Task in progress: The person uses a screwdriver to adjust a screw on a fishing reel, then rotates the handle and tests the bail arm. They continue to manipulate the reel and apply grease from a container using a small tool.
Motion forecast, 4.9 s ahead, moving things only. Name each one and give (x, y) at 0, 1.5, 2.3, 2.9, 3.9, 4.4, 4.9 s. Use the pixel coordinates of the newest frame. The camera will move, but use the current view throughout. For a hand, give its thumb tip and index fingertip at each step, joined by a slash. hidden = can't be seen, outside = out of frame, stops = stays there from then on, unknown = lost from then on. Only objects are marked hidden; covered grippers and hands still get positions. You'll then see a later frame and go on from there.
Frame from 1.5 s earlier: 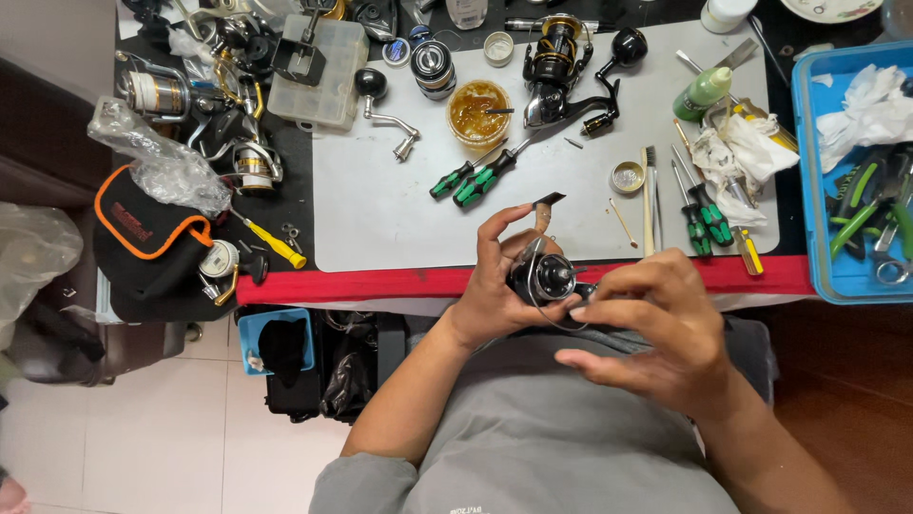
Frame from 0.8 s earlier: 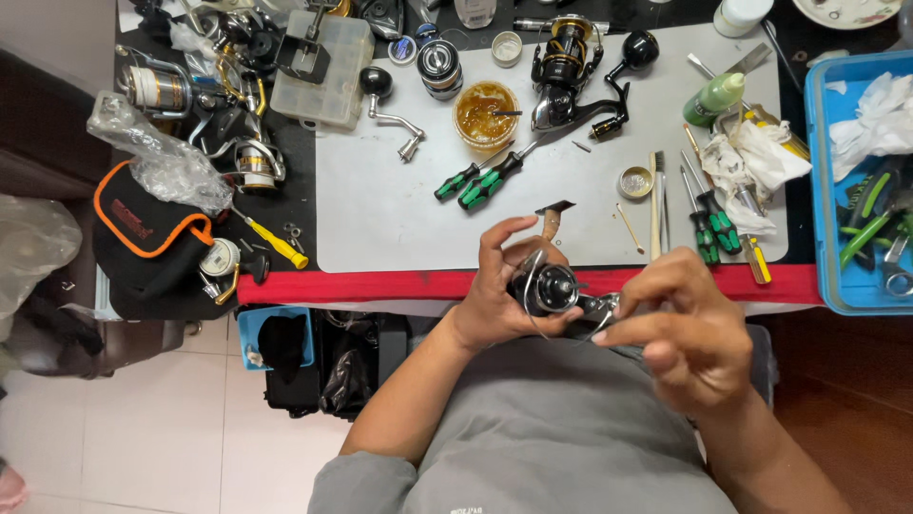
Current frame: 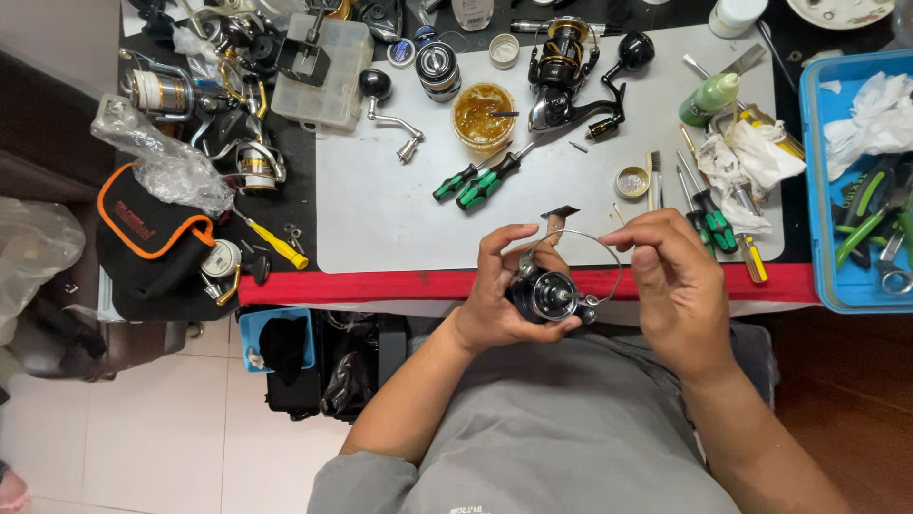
black spinning reel with wire bail, no spool: (549, 291) (551, 256) (546, 272) (543, 277) (536, 283) (532, 270) (531, 283)
left hand: (581, 325)/(534, 230) (569, 288)/(566, 220) (581, 307)/(537, 219) (565, 321)/(477, 217) (563, 311)/(457, 222) (564, 294)/(475, 213) (561, 310)/(455, 215)
right hand: (638, 239)/(608, 241) (626, 206)/(602, 238) (552, 297)/(562, 285) (622, 228)/(590, 240) (661, 221)/(600, 232) (549, 326)/(586, 282) (621, 220)/(595, 222)

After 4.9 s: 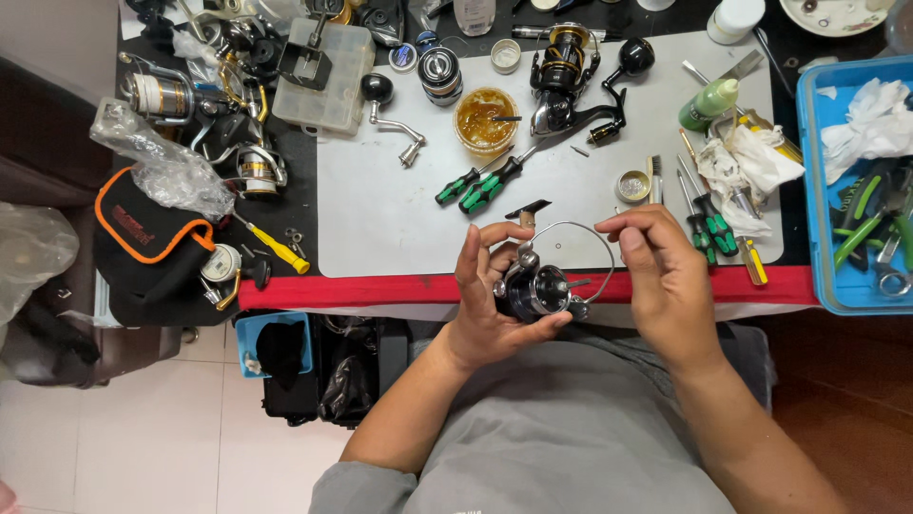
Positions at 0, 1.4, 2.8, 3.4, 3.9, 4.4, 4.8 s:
black spinning reel with wire bail, no spool: (538, 287) (529, 276) (512, 232) (523, 217) (522, 223) (520, 235) (511, 227)
green and black screwdriver: (708, 208) (708, 208) (713, 203) (693, 241) (627, 256) (621, 280) (610, 249)
left hand: (567, 314)/(462, 220) (566, 296)/(467, 204) (529, 234)/(509, 206) (556, 225)/(525, 186) (556, 239)/(515, 190) (555, 261)/(497, 199) (549, 245)/(487, 193)
right hand: (628, 225)/(601, 227) (672, 280)/(603, 298) (705, 225)/(720, 205) (683, 260)/(689, 240) (629, 278)/(634, 255) (624, 278)/(629, 320) (607, 266)/(605, 229)

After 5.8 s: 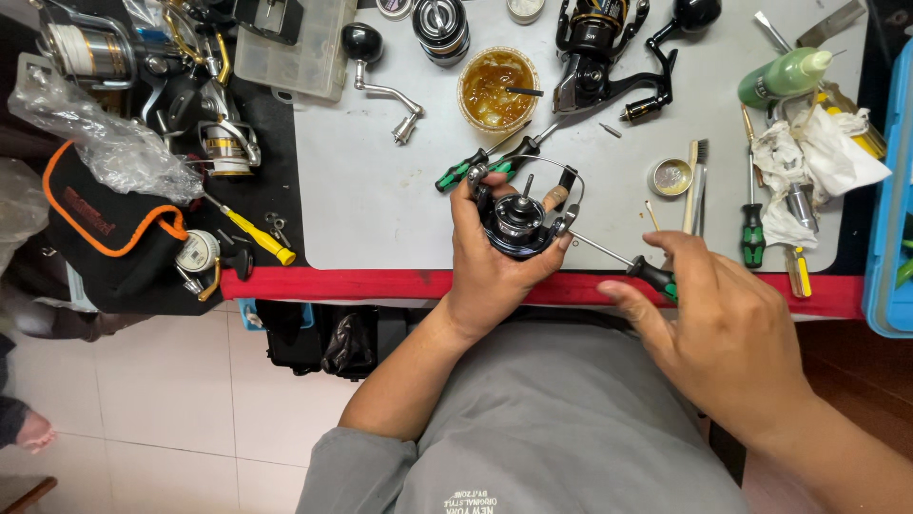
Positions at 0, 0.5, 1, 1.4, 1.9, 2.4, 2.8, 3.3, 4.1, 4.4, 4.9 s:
green and black screwdriver: (642, 270) (646, 267) (646, 266) (651, 267) (660, 265) (656, 267) (658, 267) (657, 266) (659, 263) (660, 266) (671, 259)
right hand: (609, 295)/(657, 240) (613, 273)/(657, 273) (617, 279)/(669, 271) (615, 295)/(670, 262) (634, 273)/(668, 273) (632, 282)/(677, 269) (626, 294)/(674, 266) (648, 275)/(673, 259) (653, 272)/(673, 253) (665, 274)/(675, 254) (644, 277)/(678, 231)

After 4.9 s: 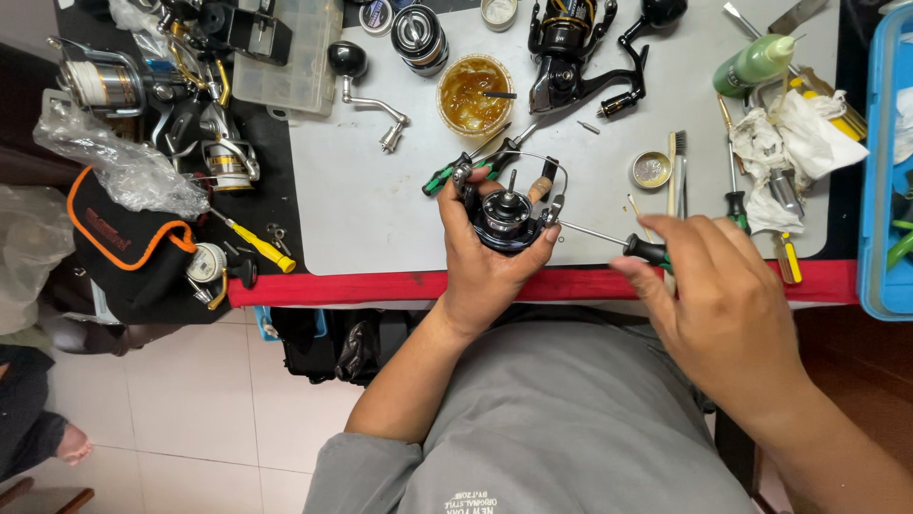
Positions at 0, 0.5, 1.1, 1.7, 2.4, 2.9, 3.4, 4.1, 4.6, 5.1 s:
black spinning reel with wire bail, no spool: (505, 217) (503, 217) (499, 215) (495, 210) (500, 223) (498, 218) (500, 226) (511, 236) (504, 227) (462, 211)
green and black screwdriver: (638, 248) (633, 255) (636, 244) (644, 245) (618, 218) stops
tiny reel screw: hidden hidden hidden hidden (555, 232) (561, 231) hidden hidden hidden (566, 213)
left hand: (552, 232)/(477, 177) (548, 232)/(474, 181) (545, 232)/(473, 177) (538, 226)/(463, 171) (545, 243)/(477, 179) (539, 241)/(475, 175) (540, 255)/(475, 178) (554, 268)/(501, 183) (544, 259)/(487, 177) (499, 224)/(448, 171)
right hand: (615, 268)/(646, 222) (639, 270)/(649, 239) (628, 246)/(645, 227) (635, 247)/(651, 227) (552, 225)/(550, 220) (549, 223)/(564, 229) (576, 231)/(569, 194) (567, 249)/(564, 243) (559, 226)/(553, 215) (558, 96)/(547, 99)

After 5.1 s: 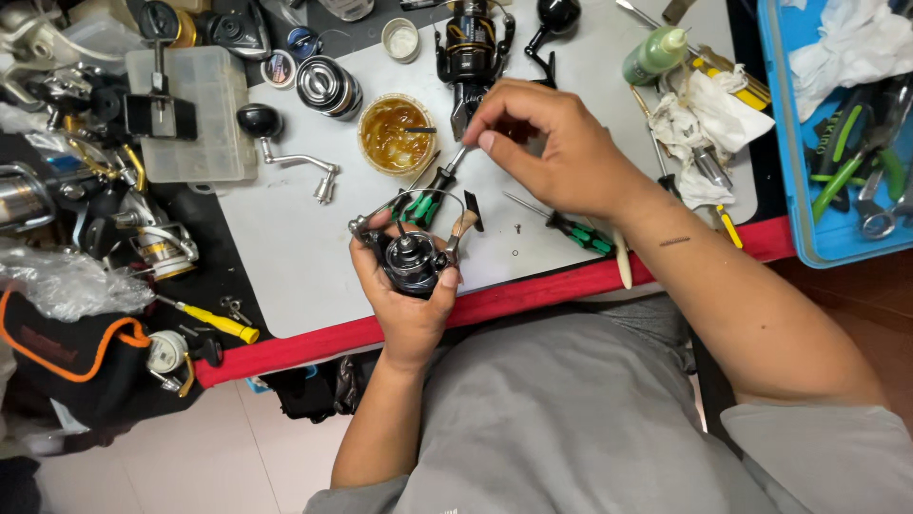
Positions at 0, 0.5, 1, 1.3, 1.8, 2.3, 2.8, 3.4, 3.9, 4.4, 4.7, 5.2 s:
black spinning reel with wire bail, no spool: (412, 260) (408, 263) (405, 269) (407, 272) (418, 277) (427, 285) (440, 293) (440, 292) (449, 307) (447, 293) (446, 295) (445, 303)
left hand: (451, 266)/(390, 222) (438, 270)/(395, 224) (431, 278)/(400, 227) (431, 282)/(400, 230) (438, 291)/(413, 237) (457, 300)/(421, 239) (476, 307)/(429, 248) (479, 313)/(420, 252) (490, 328)/(426, 260) (485, 313)/(448, 250) (487, 318)/(445, 251) (491, 328)/(444, 259)
right hand: (478, 136)/(468, 140) (399, 89)/(395, 91) (391, 77)/(382, 80) (426, 72)/(413, 72) (621, 236)/(611, 231) (585, 324)/(603, 339) (583, 303)/(601, 312) (582, 298)/(604, 313) (584, 298)/(608, 313) (582, 301)/(609, 319) stops

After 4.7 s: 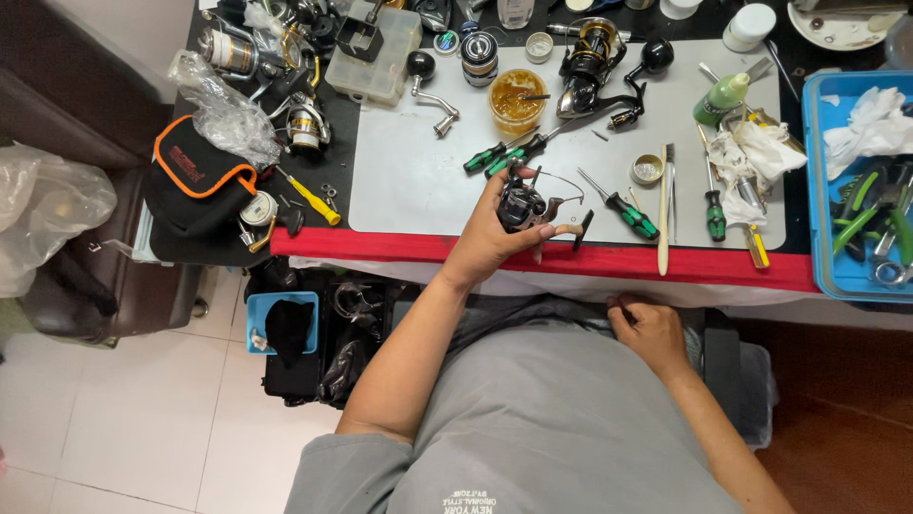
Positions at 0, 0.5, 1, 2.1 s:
left hand: (548, 232)/(532, 174) (551, 235)/(531, 175) (552, 239)/(532, 179) (557, 207)/(528, 167)
right hand: (611, 304)/(630, 326) (611, 305)/(632, 327) (610, 339)/(606, 338) (607, 189)/(616, 188)

